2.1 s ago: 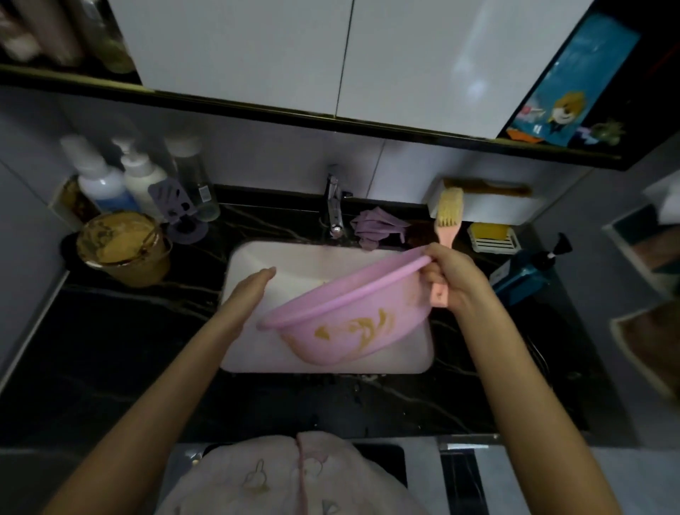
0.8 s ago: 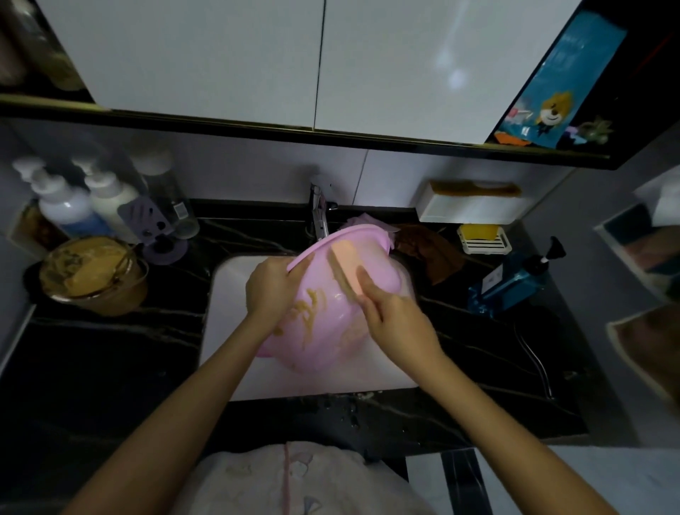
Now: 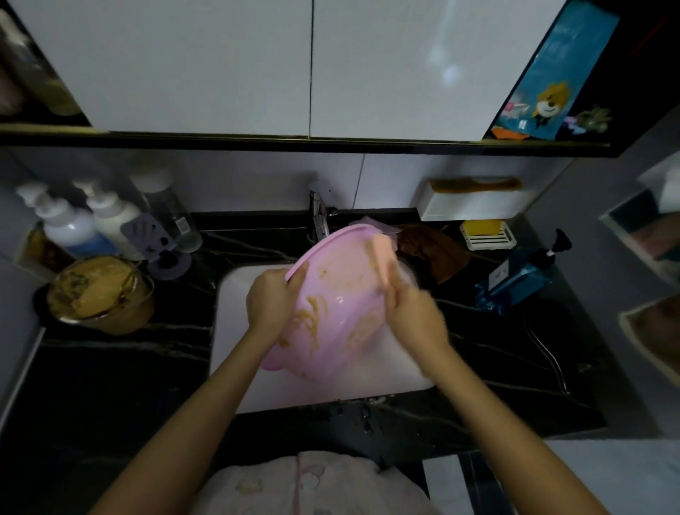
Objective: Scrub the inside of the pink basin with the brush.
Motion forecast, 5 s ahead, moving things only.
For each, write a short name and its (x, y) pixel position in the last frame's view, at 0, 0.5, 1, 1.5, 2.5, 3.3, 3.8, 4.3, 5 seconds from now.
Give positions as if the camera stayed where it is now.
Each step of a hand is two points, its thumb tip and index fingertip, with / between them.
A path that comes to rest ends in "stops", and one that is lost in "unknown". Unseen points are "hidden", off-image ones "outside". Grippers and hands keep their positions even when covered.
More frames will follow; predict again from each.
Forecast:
pink plastic basin: (330, 303) (327, 303) (322, 301) (324, 299) (325, 301) (346, 304) (343, 308) (334, 304) (336, 307)
peach long-handled scrub brush: (391, 278) (400, 288) (369, 296) (395, 288) (377, 282) (399, 265) (388, 289) (351, 305) (373, 289)
left hand: (301, 262)/(290, 294) (295, 261)/(284, 295) (286, 258)/(277, 288) (286, 260)/(271, 294) (293, 261)/(281, 295) (317, 271)/(309, 296) (320, 276)/(309, 298) (313, 270)/(310, 290) (287, 303)/(291, 321)
right hand: (388, 283)/(390, 256) (399, 296)/(404, 267) (363, 315)/(372, 280) (392, 288)/(386, 275) (375, 292)/(384, 262) (399, 268)/(403, 247) (391, 301)/(388, 259) (366, 330)/(355, 286) (373, 303)/(377, 266)

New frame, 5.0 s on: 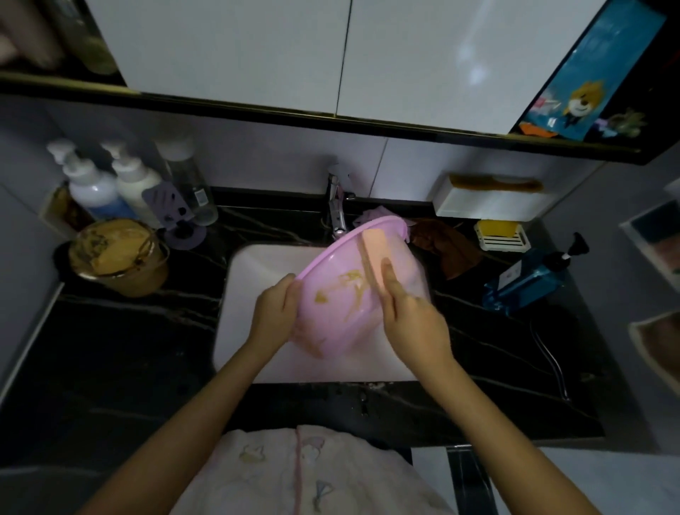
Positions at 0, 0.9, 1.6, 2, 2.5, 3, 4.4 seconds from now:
pink plastic basin: (345, 289) (356, 288) (358, 286) (360, 285) (364, 288) (357, 281) (346, 281)
peach long-handled scrub brush: (384, 273) (399, 278) (370, 295) (429, 300) (405, 324) (377, 322) (359, 329)
left hand: (298, 279)/(299, 298) (321, 256)/(323, 275) (321, 247)/(319, 269) (319, 255)/(323, 273) (323, 259)/(322, 280) (316, 249)/(318, 269) (291, 242)/(288, 274)
right hand: (383, 286)/(390, 251) (397, 289)/(408, 256) (372, 319)/(382, 278) (417, 302)/(429, 274) (396, 315)/(390, 304) (378, 308)/(363, 309) (348, 330)/(371, 317)

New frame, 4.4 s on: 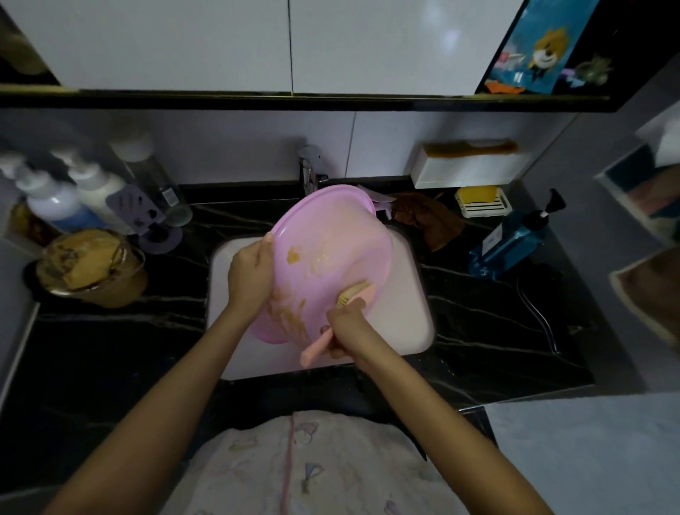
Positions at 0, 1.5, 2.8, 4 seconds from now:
peach long-handled scrub brush: (347, 311) (346, 304) (349, 306) (371, 319)
left hand: (265, 233)/(267, 265) (274, 231)/(274, 262) (278, 230)/(275, 264) (292, 229)/(286, 261)
right hand: (335, 314)/(359, 298) (330, 323)/(356, 294) (334, 321)/(346, 301) (358, 324)/(360, 318)

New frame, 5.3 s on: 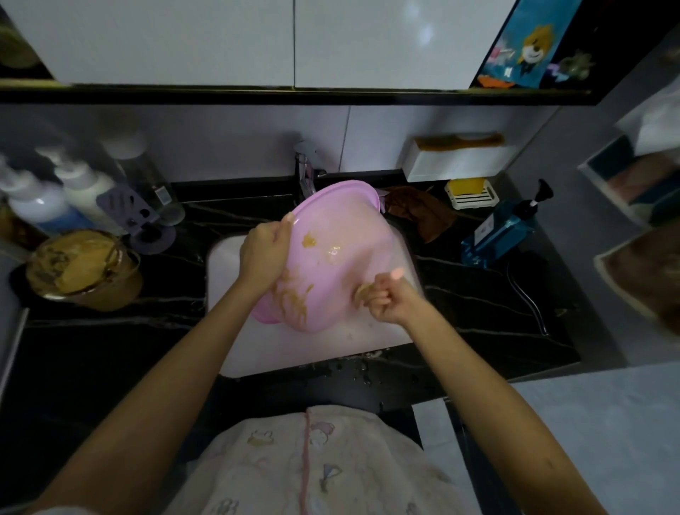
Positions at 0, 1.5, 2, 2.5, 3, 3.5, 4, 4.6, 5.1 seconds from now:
peach long-handled scrub brush: (380, 285) (340, 290) (372, 269) (351, 273) (367, 283) (354, 250) (342, 260) (346, 275) (379, 256)
right hand: (366, 287)/(373, 283) (336, 303)/(340, 297) (363, 279)/(366, 273) (344, 280)/(350, 276) (350, 308)/(375, 263) (360, 265)/(356, 228) (349, 271)/(339, 231) (358, 298)/(354, 261) (376, 263)/(386, 236)

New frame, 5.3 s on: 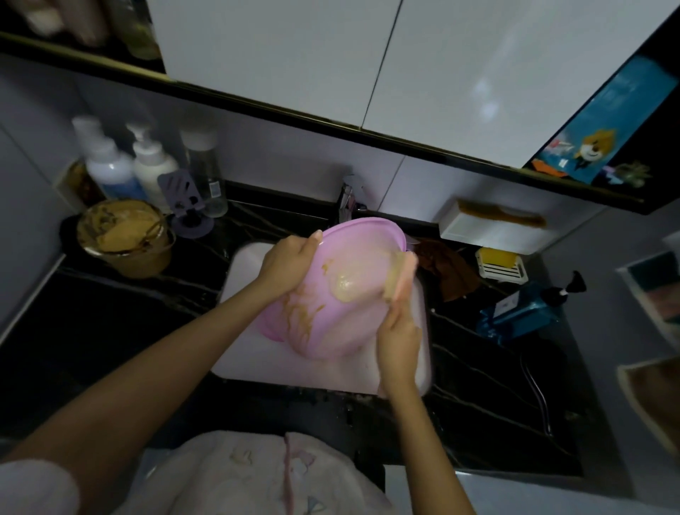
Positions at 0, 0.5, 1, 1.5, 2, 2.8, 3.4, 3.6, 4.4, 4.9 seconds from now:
pink plastic basin: (339, 288) (341, 289) (342, 293) (346, 289) (342, 295) (345, 297) (344, 294) (340, 291) (334, 288) (325, 288)
peach long-handled scrub brush: (399, 296) (409, 282) (392, 266) (385, 270) (381, 276) (410, 282) (420, 293) (358, 303) (395, 302) (380, 280)
left hand: (317, 229)/(304, 264) (316, 232)/(304, 267) (325, 237)/(313, 272) (297, 263)/(296, 272) (320, 253)/(315, 276) (335, 247)/(321, 275) (328, 240)/(312, 269) (320, 235)/(305, 262) (311, 230)/(298, 259) (304, 245)/(299, 257)
right hand: (394, 303)/(403, 287) (407, 282)/(420, 263) (398, 274)/(398, 245) (384, 277)/(392, 241) (383, 294)/(380, 262) (403, 290)/(408, 260) (421, 299)/(429, 274) (362, 326)/(364, 291) (391, 310)/(400, 287) (381, 289)/(387, 255)

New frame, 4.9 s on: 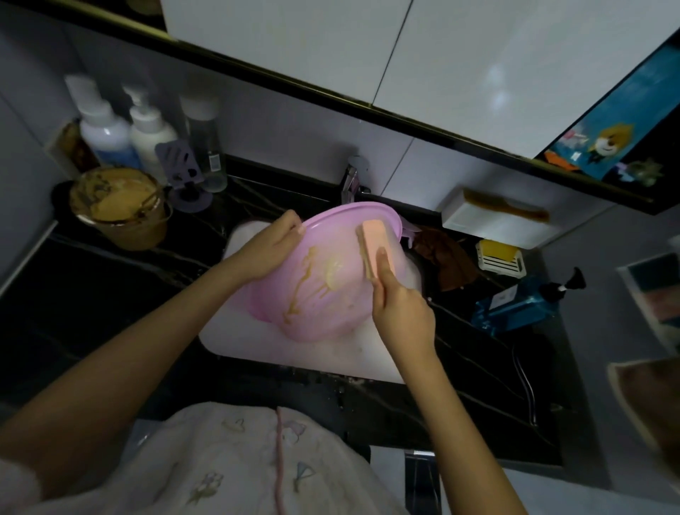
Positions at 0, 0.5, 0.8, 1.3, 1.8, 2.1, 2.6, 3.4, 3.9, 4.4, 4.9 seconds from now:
pink plastic basin: (324, 271) (328, 275) (338, 281) (349, 283) (372, 296) (379, 303) (361, 287) (340, 277) (331, 274) (327, 272) (334, 276)
peach long-handled scrub brush: (380, 265) (411, 264) (394, 269) (398, 273) (432, 276) (435, 278) (388, 279) (389, 291) (394, 286) (383, 302) (375, 307)
left hand: (305, 225)/(299, 238) (281, 242)/(287, 259) (309, 239)/(302, 260) (332, 242)/(319, 258) (363, 263)/(343, 281) (368, 274)/(347, 291) (356, 247)/(338, 271) (327, 226)/(304, 254) (297, 226)/(280, 256) (287, 219)/(277, 251) (298, 230)/(285, 262)
right hand: (381, 275)/(389, 241) (409, 270)/(413, 244) (397, 287)/(401, 253) (395, 291)/(399, 256) (430, 279)/(433, 278) (431, 281)/(430, 279) (381, 292)/(397, 264) (393, 312)/(398, 286) (391, 289)/(403, 268) (372, 305)/(393, 285) (365, 304)/(392, 293)

